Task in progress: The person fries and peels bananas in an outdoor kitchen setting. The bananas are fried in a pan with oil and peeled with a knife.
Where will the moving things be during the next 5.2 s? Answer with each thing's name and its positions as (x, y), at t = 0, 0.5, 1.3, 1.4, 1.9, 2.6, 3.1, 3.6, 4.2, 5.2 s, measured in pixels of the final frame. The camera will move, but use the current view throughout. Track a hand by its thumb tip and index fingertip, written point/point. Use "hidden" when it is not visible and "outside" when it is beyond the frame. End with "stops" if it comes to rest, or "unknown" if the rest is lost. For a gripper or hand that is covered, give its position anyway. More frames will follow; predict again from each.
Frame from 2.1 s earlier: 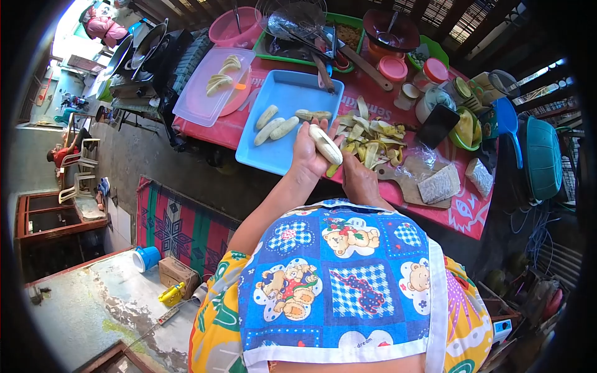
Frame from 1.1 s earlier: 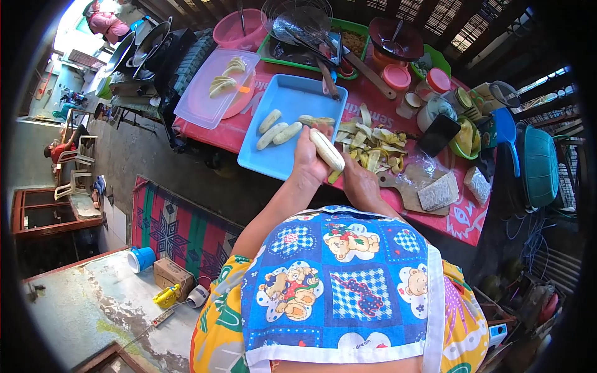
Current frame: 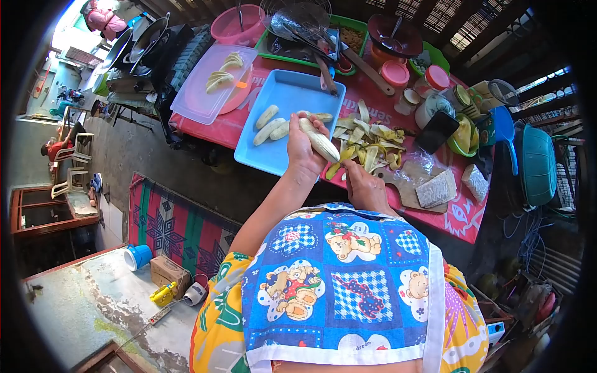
peeled banana: (320, 141) (322, 146) (320, 151) (321, 151) (315, 144) (310, 141) (314, 143) (318, 147) (314, 150) (319, 156)
left hand: (292, 114)/(303, 116) (298, 120)/(307, 122) (301, 129)/(305, 130) (302, 129)/(307, 130) (291, 125)/(295, 126) (285, 119)/(292, 121) (295, 120)/(297, 122) (303, 124)/(304, 127) (296, 129)/(298, 132) (300, 137)/(302, 138)
right hand: (348, 177)/(346, 163) (345, 176)/(343, 163) (334, 170)/(331, 157) (333, 170)/(330, 157) (341, 171)/(337, 161) (347, 181)/(344, 169) (344, 181)/(340, 169) (337, 175)/(335, 164) (330, 174)/(331, 166) (328, 170)/(327, 165)

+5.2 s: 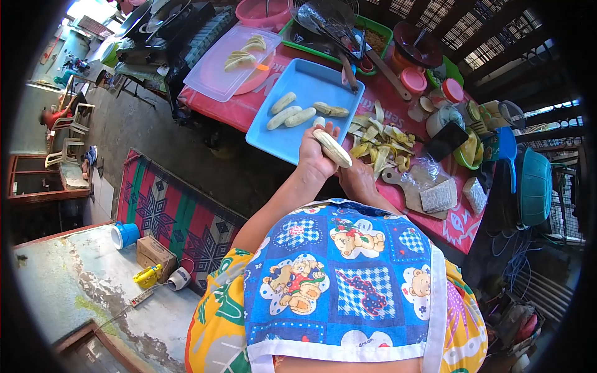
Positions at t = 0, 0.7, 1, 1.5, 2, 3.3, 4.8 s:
peeled banana: (333, 148) (337, 149) (340, 143) (334, 147) (344, 123) (238, 78) (228, 74)
knife with dark blade and brown handle: hidden hidden (383, 157) (402, 141) (383, 135) (273, 91) (373, 166)
left hand: (316, 127)/(319, 128) (319, 128)/(323, 128) (330, 121)/(346, 127) (334, 137)/(342, 138) (338, 123)/(335, 112) (239, 73)/(240, 75) (288, 131)/(283, 114)
right hand: (341, 164)/(339, 159) (344, 162)/(342, 156) (360, 148)/(350, 126) (401, 141)/(382, 121) (361, 132)/(359, 129) (254, 86)/(260, 89) (360, 167)/(359, 168)

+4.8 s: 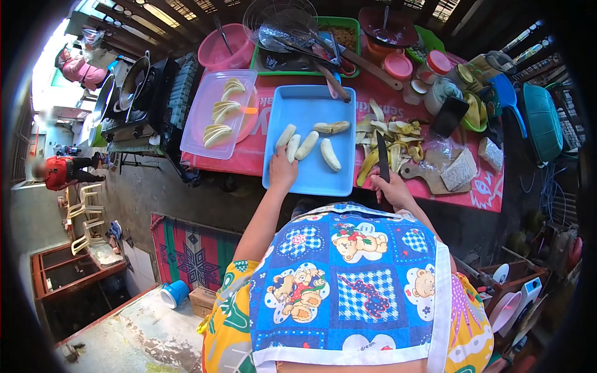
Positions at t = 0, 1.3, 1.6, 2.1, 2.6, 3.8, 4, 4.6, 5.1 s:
peeled banana: (293, 147) (352, 144) (355, 142) (355, 143) (358, 144) (364, 154) (364, 156) (346, 146) (347, 142)
knife with dark blade and brown handle: (384, 170) (387, 171) (385, 168) (380, 168) (378, 165) hidden hidden (374, 161) (382, 173)
left hand: (294, 161)/(284, 147) (322, 122)/(337, 115) (325, 120)/(339, 111) (328, 116)/(338, 116) (332, 118)/(342, 119) (343, 126)/(350, 127) (343, 128)/(351, 129) (322, 123)/(329, 122) (314, 117)/(327, 117)
right hand: (373, 175)/(371, 176) (389, 182)/(388, 168) (389, 182)/(388, 168) (384, 178)/(384, 168) (384, 174)/(380, 162) (376, 167)/(372, 153) (372, 167)/(370, 152) (382, 174)/(379, 166) (390, 181)/(387, 172)

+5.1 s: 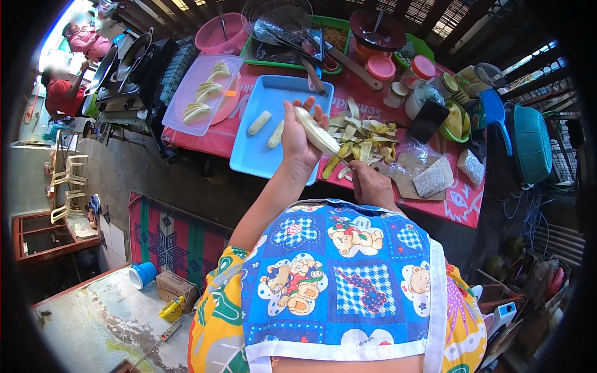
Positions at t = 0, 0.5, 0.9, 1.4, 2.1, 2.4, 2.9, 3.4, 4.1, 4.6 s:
peeled banana: (316, 131) (317, 136) (326, 142) (330, 149) (318, 140) (320, 140) (323, 144) (330, 149) (338, 152) (341, 156)
left hand: (286, 103)/(299, 105) (288, 108)/(298, 111) (306, 113)/(312, 117) (311, 122)/(315, 124) (293, 119)/(299, 119) (289, 117)/(301, 115) (294, 119)/(304, 120) (307, 122)/(314, 124) (315, 129)/(321, 129) (318, 136)/(326, 135)
right hand: (355, 175)/(353, 164) (351, 174)/(348, 164) (349, 171)/(346, 160) (344, 167)/(340, 155) (354, 173)/(350, 164) (356, 180)/(356, 171) (351, 179)/(349, 171) (345, 175)/(349, 174) (348, 172)/(346, 162) (347, 169)/(340, 153)

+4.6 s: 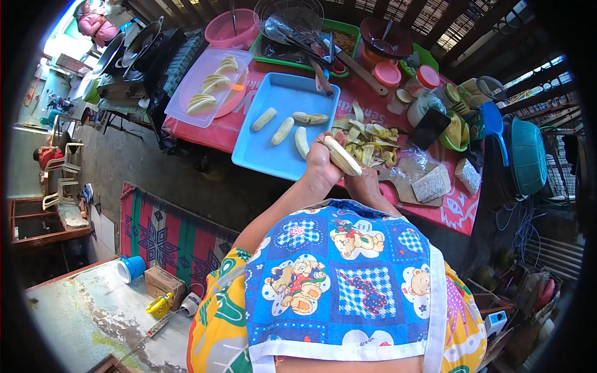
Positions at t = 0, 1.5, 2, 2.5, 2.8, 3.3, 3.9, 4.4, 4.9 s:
peeled banana: (342, 156) (347, 154) (327, 128) (315, 134) (311, 136) (264, 126) (208, 67) (207, 64) (205, 61)
knife with dark blade and brown handle: hidden (378, 146) (367, 146) (356, 149) (350, 148) (301, 128) (227, 61) (240, 57) (324, 153)
left hand: (321, 136)/(329, 134) (355, 163)/(354, 149) (325, 128)/(317, 115) (307, 125)/(304, 118) (304, 129)/(298, 115) (256, 122)/(253, 109) (201, 66)/(201, 61) (201, 71)/(198, 65) (279, 141)/(281, 124)
right hand: (347, 169)/(341, 153) (363, 149)/(357, 142) (350, 135)/(346, 138) (336, 139)/(334, 141) (331, 140)/(328, 143) (278, 124)/(284, 127) (215, 60)/(218, 63) (229, 53)/(230, 54) (313, 150)/(311, 150)

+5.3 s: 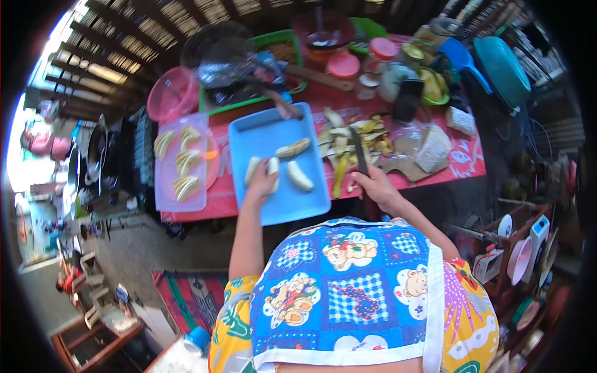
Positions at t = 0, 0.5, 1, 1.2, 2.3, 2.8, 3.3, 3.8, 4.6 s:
peeled banana: (272, 173) (364, 175) (367, 150) (362, 155) (399, 137) (380, 144) (386, 148) stops
knife with dark blade and brown handle: (364, 170) (392, 166) (393, 167) (394, 177) (420, 160) (399, 160) (397, 155) hidden hidden
left hand: (279, 174)/(268, 158) (359, 173)/(363, 163) (338, 127)/(358, 124) (345, 129)/(357, 126) (373, 113)/(379, 110) (350, 122)/(357, 122) (356, 126)/(367, 126) (355, 132)/(364, 131) (358, 129)/(368, 128)
right hand: (353, 174)/(348, 172) (376, 177)/(366, 163) (372, 170)/(379, 155) (384, 178)/(383, 167) (422, 167)/(420, 157) (405, 169)/(403, 161) (402, 166)/(399, 156) (397, 164)/(393, 155) (396, 158)/(392, 149)

